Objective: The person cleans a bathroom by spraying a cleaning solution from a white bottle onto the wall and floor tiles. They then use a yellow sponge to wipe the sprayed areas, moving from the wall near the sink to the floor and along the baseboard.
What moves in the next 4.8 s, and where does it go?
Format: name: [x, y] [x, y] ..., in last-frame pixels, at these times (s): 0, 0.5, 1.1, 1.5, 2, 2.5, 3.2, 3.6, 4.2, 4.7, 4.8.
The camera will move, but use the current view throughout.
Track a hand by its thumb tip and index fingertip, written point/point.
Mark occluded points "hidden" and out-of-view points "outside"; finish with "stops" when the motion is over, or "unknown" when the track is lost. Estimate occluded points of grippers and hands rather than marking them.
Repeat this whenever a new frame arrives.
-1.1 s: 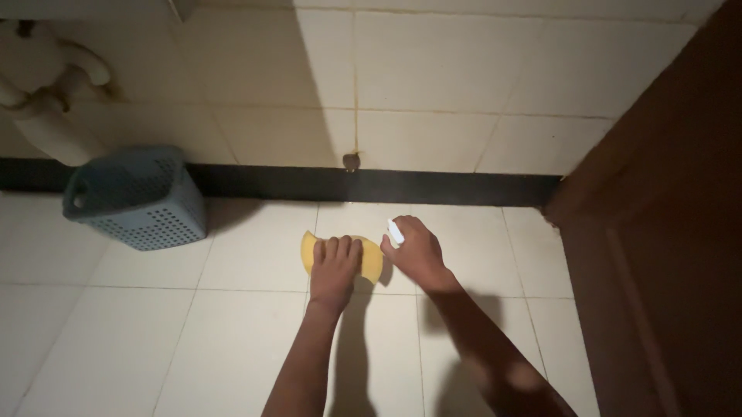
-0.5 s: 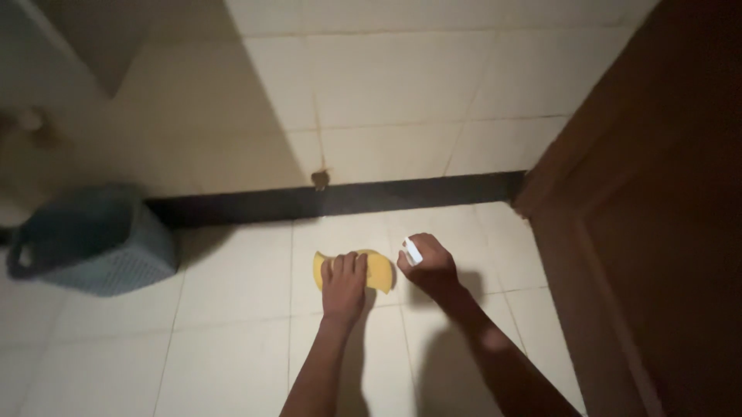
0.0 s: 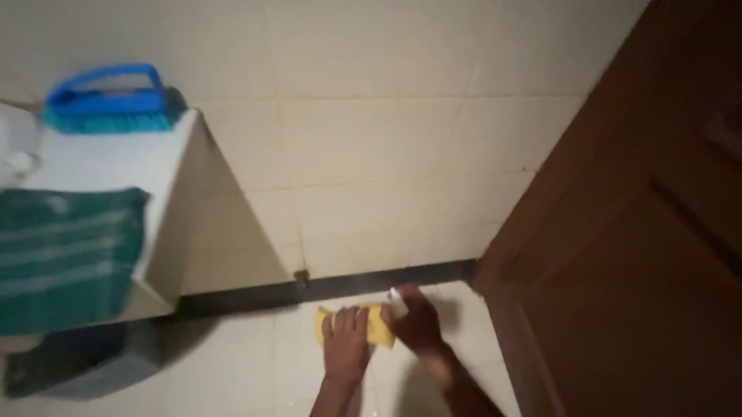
yellow sponge: [355, 326] [309, 243] outside hidden hidden hidden hidden hidden hidden hidden hidden
spray bottle with white nozzle: [402, 312] [422, 215] outside hidden hidden hidden hidden hidden hidden hidden hidden
left hand: [360, 333]/[363, 305] [317, 260]/[318, 210] outside unknown
right hand: [386, 306]/[395, 292] [391, 196]/[405, 189] outside unknown

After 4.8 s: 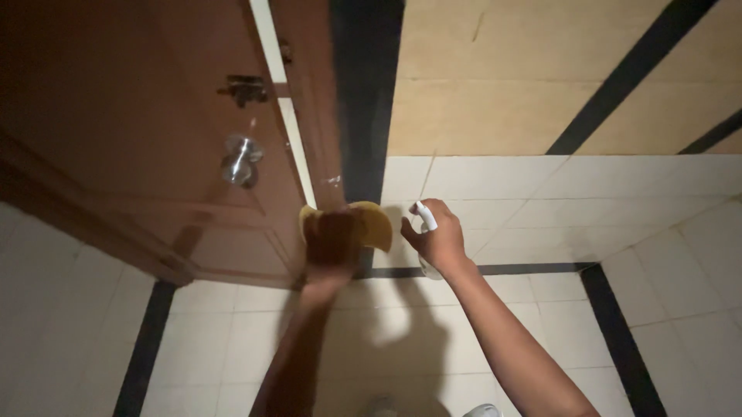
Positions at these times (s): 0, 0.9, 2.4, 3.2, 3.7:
yellow sponge: [347, 226] [456, 222] [250, 300] outside outside
spray bottle with white nozzle: [429, 237] [558, 262] [327, 280] outside outside
left hand: [360, 236]/[353, 216] [460, 228]/[473, 207] [269, 311]/[254, 285] outside outside
right hand: [404, 220]/[416, 212] [541, 231]/[555, 229] [301, 276]/[303, 263] outside outside

